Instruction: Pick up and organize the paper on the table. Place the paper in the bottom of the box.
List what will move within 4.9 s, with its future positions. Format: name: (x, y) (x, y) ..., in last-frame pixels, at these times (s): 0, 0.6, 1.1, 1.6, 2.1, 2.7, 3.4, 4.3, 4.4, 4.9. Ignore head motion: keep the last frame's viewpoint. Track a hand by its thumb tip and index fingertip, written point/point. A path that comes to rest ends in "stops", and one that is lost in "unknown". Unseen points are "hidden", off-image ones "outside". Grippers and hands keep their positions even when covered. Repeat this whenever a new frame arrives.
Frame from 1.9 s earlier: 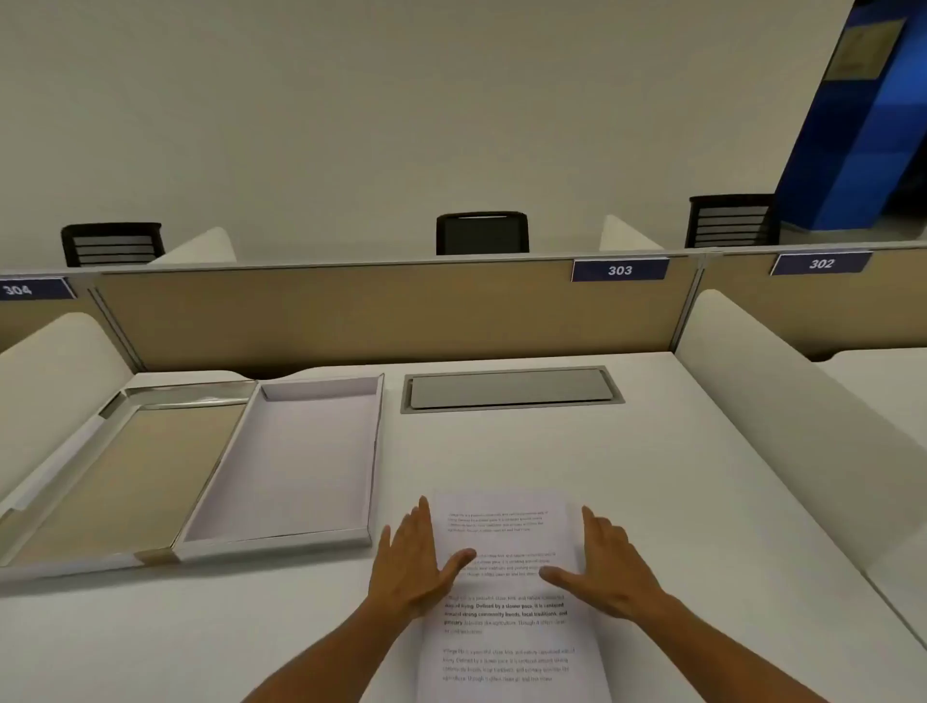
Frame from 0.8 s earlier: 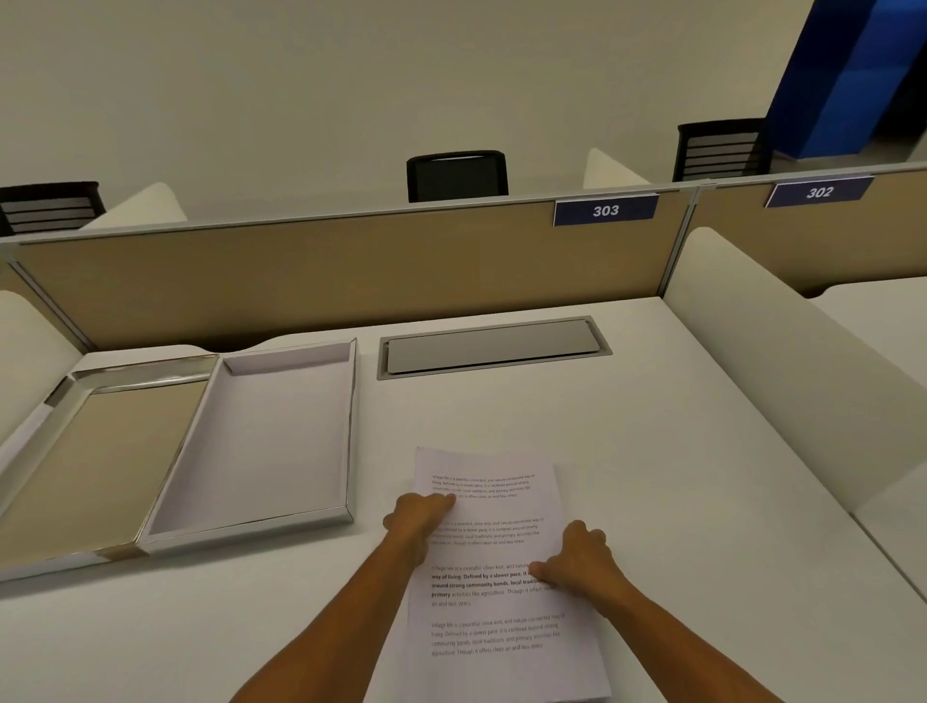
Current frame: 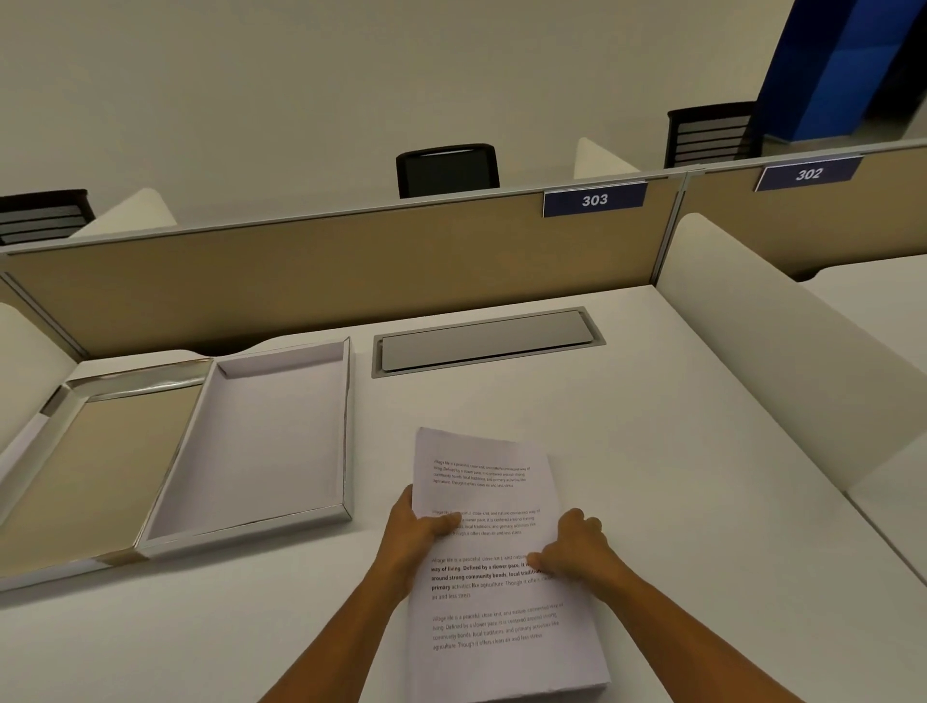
stack of printed paper: (494, 555) (498, 513) (483, 501) (486, 491) (484, 498) (485, 498) (372, 488) (253, 423) (256, 426) (263, 427)
left hand: (462, 520)/(443, 488) (456, 494)/(441, 459) (436, 504)/(405, 458) (436, 481)/(406, 442) (422, 510)/(404, 470) (417, 520)/(408, 485) (314, 477)/(317, 482) (216, 422)/(221, 426) (220, 425)/(224, 431) (227, 426)/(230, 433)
right hand: (520, 559)/(562, 526) (558, 486)/(559, 452) (539, 503)/(564, 453) (551, 495)/(555, 462) (550, 505)/(548, 478) (552, 515)/(545, 481) (434, 454)/(428, 455) (307, 400)/(309, 402) stops

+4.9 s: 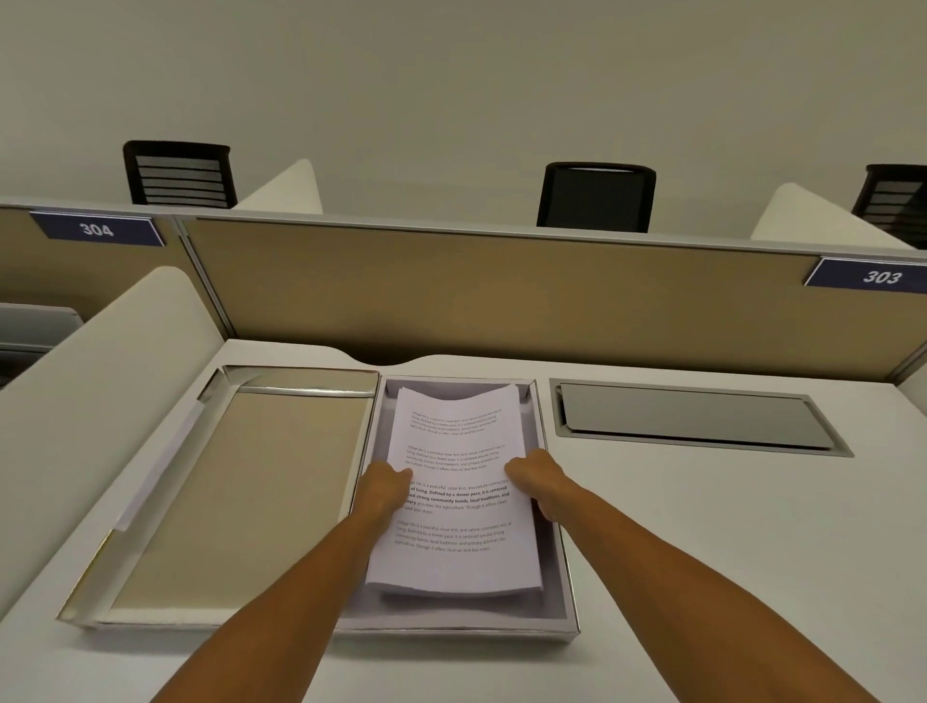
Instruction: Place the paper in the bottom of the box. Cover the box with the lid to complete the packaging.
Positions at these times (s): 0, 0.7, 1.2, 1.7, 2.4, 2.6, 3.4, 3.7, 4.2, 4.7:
stack of printed paper: (456, 486) (457, 487) (437, 491) (462, 486) stops
left hand: (407, 470)/(401, 474) (409, 469)/(399, 483) (399, 467)/(381, 476) (438, 595)/(440, 489) (437, 591)/(443, 499) (438, 589)/(443, 499) (447, 581)/(440, 483) (426, 516)/(392, 449) (293, 540)/(222, 531) (202, 613)/(154, 632)
right hand: (510, 464)/(510, 467) (505, 478)/(507, 475) (487, 472)/(488, 480) (473, 420)/(483, 400) (424, 423)/(452, 404) (421, 424)/(450, 399) (444, 408)/(454, 377) (458, 411)/(467, 381) (438, 457)/(442, 423) (439, 472)/(442, 441)

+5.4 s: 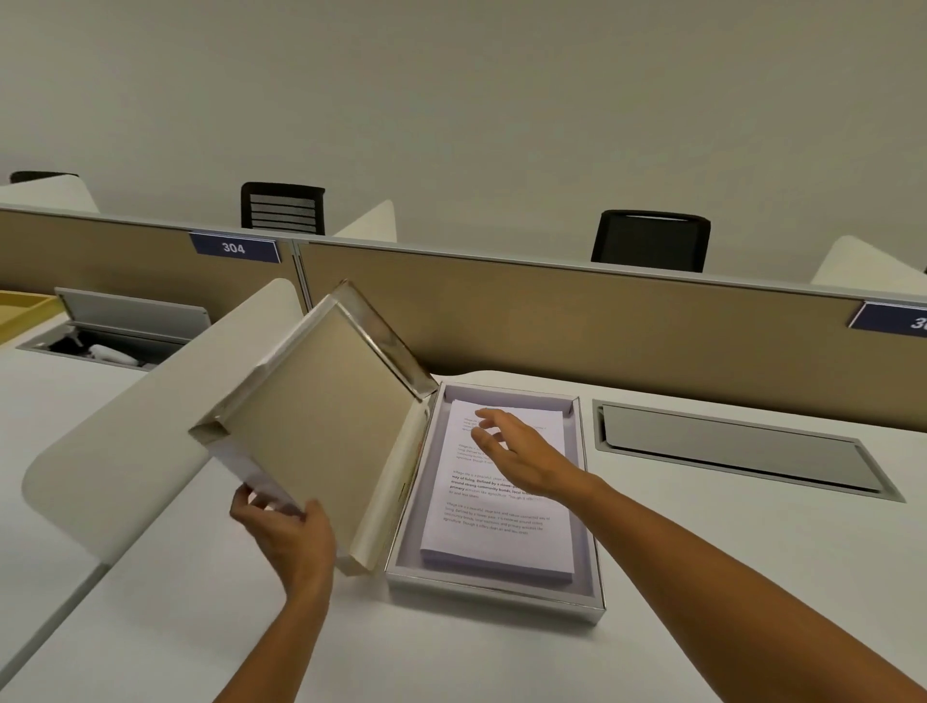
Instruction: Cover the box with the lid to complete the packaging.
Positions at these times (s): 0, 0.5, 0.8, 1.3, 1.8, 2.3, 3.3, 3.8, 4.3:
gold-trimmed box lid: (322, 428) (423, 415) (447, 430) (467, 453) (486, 473) (502, 484) stops
left hand: (315, 506)/(258, 480) (416, 510)/(370, 477) (444, 525)/(403, 487) (400, 483)/(394, 494) (400, 499)/(401, 507) (415, 502)/(405, 486) (483, 459)/(459, 428) (481, 468)/(458, 436) (481, 471)/(460, 437)
right hand: (473, 430)/(474, 411) (485, 375)/(472, 382) (495, 371)/(485, 382) (543, 427)/(533, 423) (587, 480)/(572, 483) (600, 486)/(589, 510) (509, 470)/(539, 437) (512, 477)/(544, 440) (514, 480)/(547, 443)

